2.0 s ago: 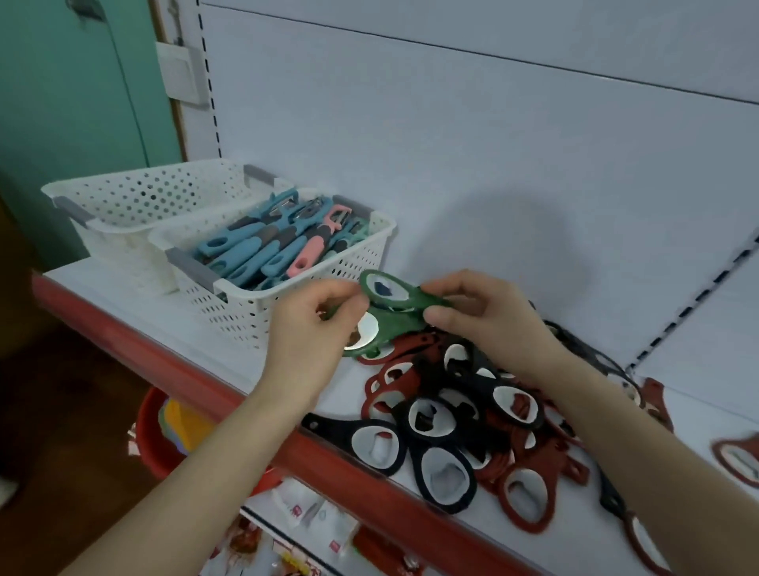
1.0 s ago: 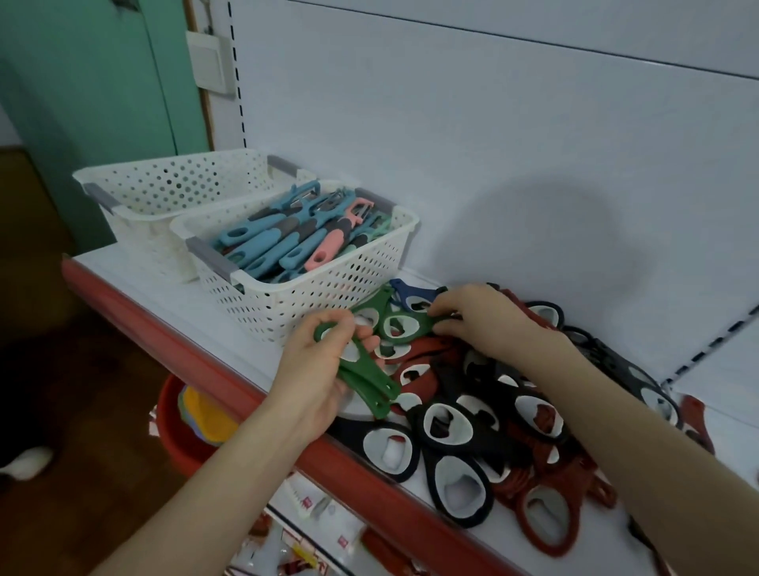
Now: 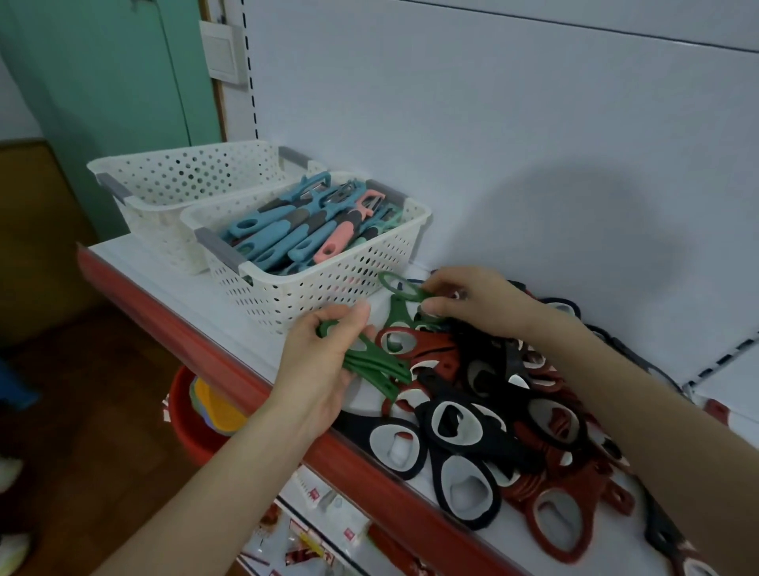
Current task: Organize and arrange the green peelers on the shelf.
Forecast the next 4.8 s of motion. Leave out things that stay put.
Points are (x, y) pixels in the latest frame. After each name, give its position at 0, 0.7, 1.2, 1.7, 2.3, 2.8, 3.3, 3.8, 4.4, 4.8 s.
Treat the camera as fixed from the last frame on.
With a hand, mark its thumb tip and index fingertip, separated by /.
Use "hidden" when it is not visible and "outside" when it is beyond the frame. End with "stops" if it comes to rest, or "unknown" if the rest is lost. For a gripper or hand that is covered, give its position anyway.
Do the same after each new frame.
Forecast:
stack of green peelers: (370, 359) (367, 361) (383, 354) (396, 347) (387, 357) (373, 360) (393, 360) (391, 354) (415, 331) (468, 327)
green peeler: (400, 315) (414, 324) (445, 240) hidden hidden hidden hidden hidden hidden hidden
green peeler: hidden hidden (441, 311) (439, 310) (429, 315) (449, 276) hidden hidden hidden hidden
green peeler: hidden hidden hidden hidden hidden (433, 314) (432, 319) (450, 329) hidden hidden
left hand: (371, 301)/(360, 306) (351, 325)/(354, 310) (360, 298)/(366, 309) (379, 317)/(383, 298) (368, 297)/(379, 295) (365, 291)/(363, 310) (383, 321)/(378, 309) (377, 290)/(382, 303) (427, 274)/(423, 275) (470, 262)/(471, 266)
right hand: (418, 306)/(416, 293) (388, 309)/(416, 296) (456, 270)/(468, 263) (433, 313)/(432, 296) (434, 321)/(447, 325) (463, 258)/(459, 262) (415, 304)/(421, 304) (426, 277)/(430, 294) (407, 350)/(423, 289) (472, 353)/(475, 311)

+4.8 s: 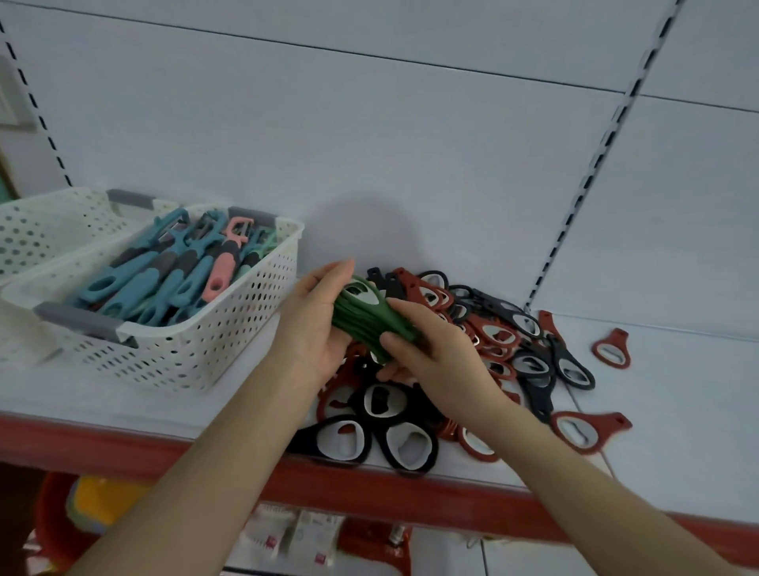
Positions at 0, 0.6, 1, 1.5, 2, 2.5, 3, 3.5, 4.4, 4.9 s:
stack of green peelers: (370, 315) (472, 317) (661, 332) (748, 342) (715, 336) (699, 336) (747, 359) outside outside outside
left hand: (355, 260)/(356, 263) (485, 267)/(488, 272) (709, 308)/(696, 261) outside outside (755, 310)/(741, 297) outside outside outside outside
right hand: (380, 334)/(372, 299) (463, 364)/(465, 357) (667, 375)/(643, 374) outside/(728, 374) outside/(697, 371) (714, 378)/(684, 372) (757, 385)/(733, 381) outside outside outside

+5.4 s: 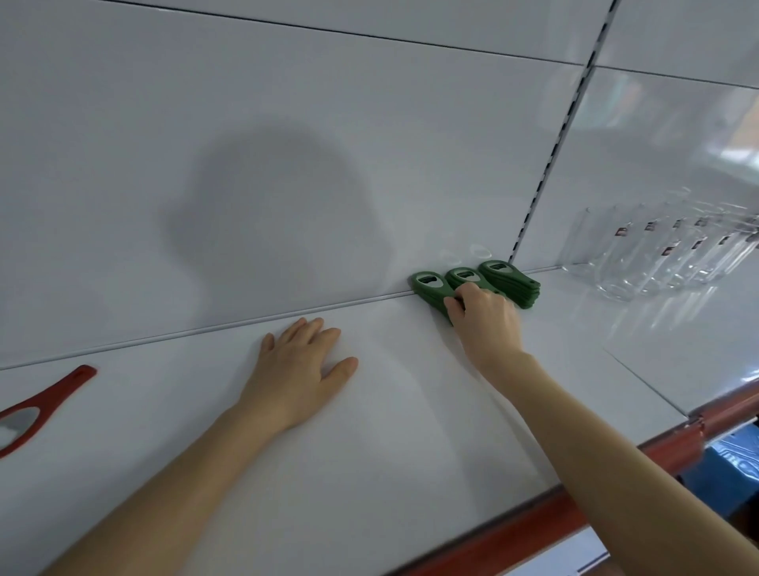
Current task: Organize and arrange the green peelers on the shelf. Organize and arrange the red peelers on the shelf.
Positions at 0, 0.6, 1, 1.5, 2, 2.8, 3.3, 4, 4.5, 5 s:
stack of green peelers: (434, 291) (434, 291) (435, 292) (440, 298) (440, 298) (441, 292) (442, 291) (440, 292) (445, 294) (407, 316)
green peeler: hidden hidden (436, 284) (475, 268) (474, 276) (476, 276) (476, 276) (476, 276) (476, 276) hidden
left hand: (351, 354)/(339, 321) (356, 353)/(338, 322) (356, 353)/(339, 323) (356, 357)/(338, 324) (353, 364)/(337, 324) (357, 362)/(338, 325) (356, 362)/(339, 324) (353, 360)/(339, 323) (365, 357)/(342, 332) (0, 527)/(4, 507)
right hand: (452, 292)/(464, 302) (456, 310)/(461, 295) (457, 293)/(461, 307) (501, 279)/(505, 301) (499, 286)/(495, 301) (449, 307)/(459, 297) (454, 310)/(460, 300) (459, 297)/(460, 307) (453, 296)/(451, 283) (163, 345)/(153, 312)

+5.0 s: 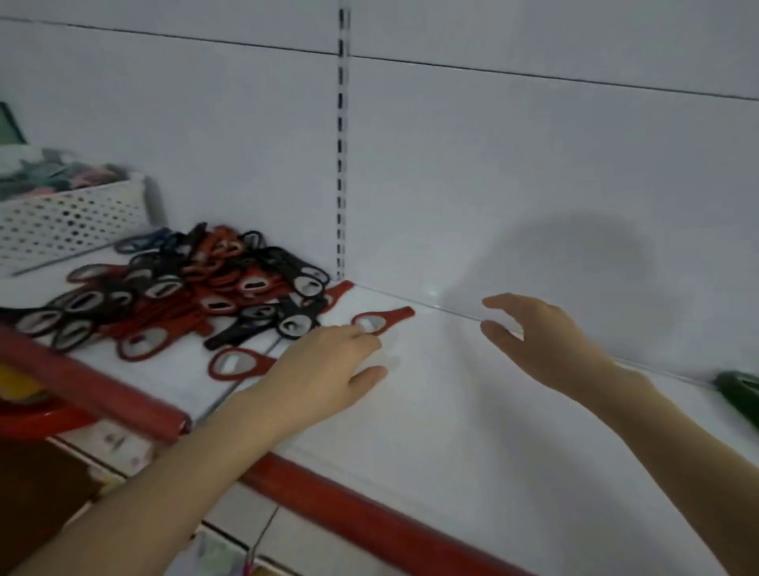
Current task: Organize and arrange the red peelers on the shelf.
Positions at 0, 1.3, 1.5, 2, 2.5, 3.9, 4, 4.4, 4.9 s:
stack of red peelers: (241, 363) (212, 318) (220, 313) (215, 313) (243, 312) (26, 302) (26, 299) (63, 281) (66, 268)
red peeler: (382, 319) (379, 329) (344, 306) hidden hidden hidden hidden hidden hidden
red peeler: (154, 337) (154, 337) (154, 337) (154, 337) (154, 337) (170, 338) (157, 323) (97, 285) hidden
left hand: (386, 371)/(368, 364) (227, 288)/(239, 280) (232, 279)/(244, 273) (220, 288)/(227, 262) (239, 264)/(260, 273) (20, 262)/(47, 252) (24, 253)/(50, 248) (83, 239)/(94, 238) (85, 239)/(85, 220)
right hand: (481, 314)/(477, 290) (340, 330)/(355, 335) (300, 302)/(322, 311) (331, 293)/(317, 281) (326, 291)/(336, 300) (171, 334)/(175, 319) (159, 334)/(155, 324) (81, 302)/(100, 308) (240, 293)/(252, 284)

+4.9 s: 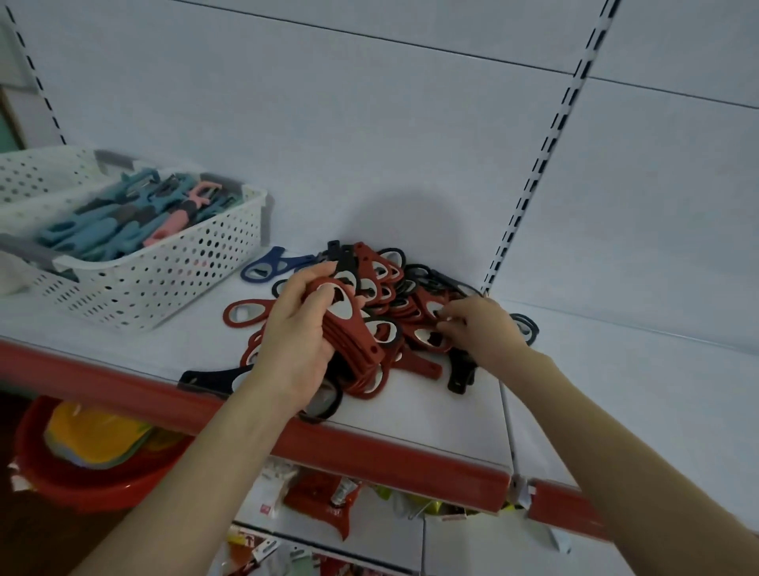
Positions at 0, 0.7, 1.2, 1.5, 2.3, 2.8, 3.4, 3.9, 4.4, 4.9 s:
stack of red peelers: (347, 323) (400, 335) (368, 317) (375, 306) (370, 309) (360, 314) (390, 301) (381, 292) (380, 287) (383, 300)
red peeler: (429, 337) (398, 318) hidden hidden hidden hidden hidden hidden hidden hidden
red peeler: hidden hidden (429, 319) (428, 285) (369, 300) hidden hidden hidden hidden hidden
red peeler: (413, 362) (413, 362) (413, 362) (413, 362) (413, 362) (445, 329) (420, 286) (424, 258) (387, 274) hidden
left hand: (332, 283)/(343, 263) (416, 305)/(412, 271) (371, 289)/(369, 254) (378, 277)/(369, 247) (368, 284)/(362, 252) (354, 289)/(347, 256) (380, 266)/(375, 248) (368, 264)/(360, 243) (372, 259)/(362, 239) (390, 267)/(369, 224)
right hand: (439, 322)/(436, 310) (403, 273)/(398, 286) (450, 306)/(439, 305) (448, 258)/(444, 270) (412, 279)/(416, 292) (468, 336)/(464, 334) (410, 319)/(405, 319) (436, 283)/(417, 298) (391, 298)/(393, 330) (396, 318)/(378, 306)

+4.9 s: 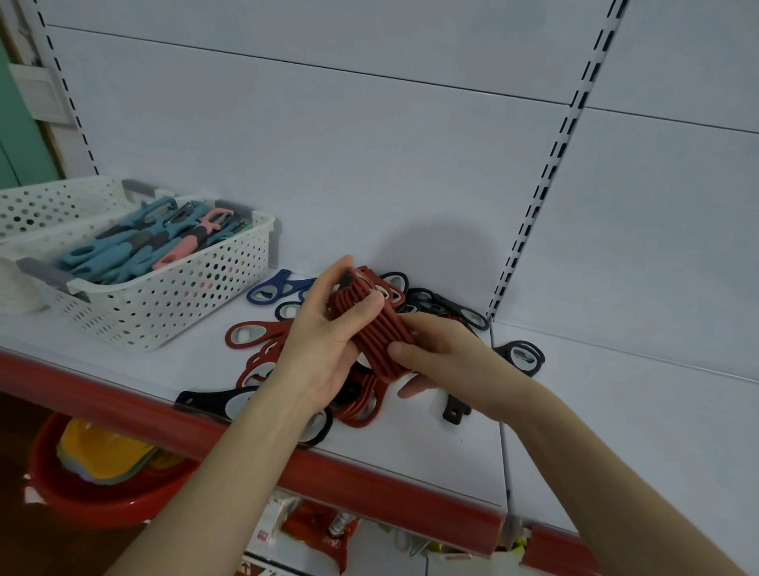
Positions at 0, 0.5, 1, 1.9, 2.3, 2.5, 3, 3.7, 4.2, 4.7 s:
stack of red peelers: (374, 327) (381, 324) (373, 319) (310, 334) (310, 342) (313, 347) (354, 337) (326, 344) (322, 339) (287, 351)
red peeler: hidden hidden hidden (358, 393) (366, 389) (378, 381) (375, 337) hidden hidden hidden
red peeler: hidden hidden hidden hidden hidden hidden (374, 393) (411, 340) (341, 327) hidden
left hand: (380, 294)/(363, 251) (387, 289)/(379, 258) (361, 276)/(347, 239) (301, 295)/(302, 272) (300, 303)/(303, 280) (305, 307)/(307, 282) (360, 310)/(351, 268) (322, 306)/(323, 280) (327, 306)/(319, 275) (284, 315)/(280, 283)
right hand: (386, 345)/(369, 332) (369, 359)/(371, 357) (358, 355)/(359, 349) (368, 393)/(351, 347) (377, 388)/(371, 355) (395, 374)/(392, 352) (390, 342)/(382, 340) (448, 345)/(434, 335) (367, 332)/(346, 324) (370, 370)/(355, 345)

